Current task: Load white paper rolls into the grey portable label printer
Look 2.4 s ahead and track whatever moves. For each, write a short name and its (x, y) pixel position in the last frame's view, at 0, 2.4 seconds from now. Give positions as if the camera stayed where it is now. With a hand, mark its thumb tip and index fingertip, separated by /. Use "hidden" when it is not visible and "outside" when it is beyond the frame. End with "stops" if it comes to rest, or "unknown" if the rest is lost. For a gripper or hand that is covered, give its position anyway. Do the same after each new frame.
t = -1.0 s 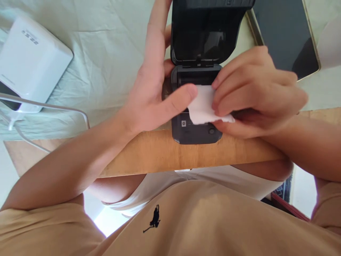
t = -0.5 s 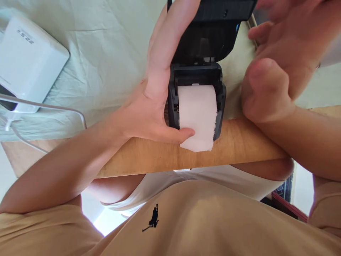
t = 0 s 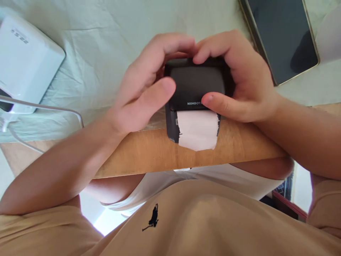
dark grey portable label printer: (196, 94) (203, 65)
white paper roll: (197, 128) (192, 110)
left hand: (207, 101)/(194, 37) (160, 51)/(179, 59)
right hand: (201, 107)/(191, 70) (216, 94)/(194, 64)

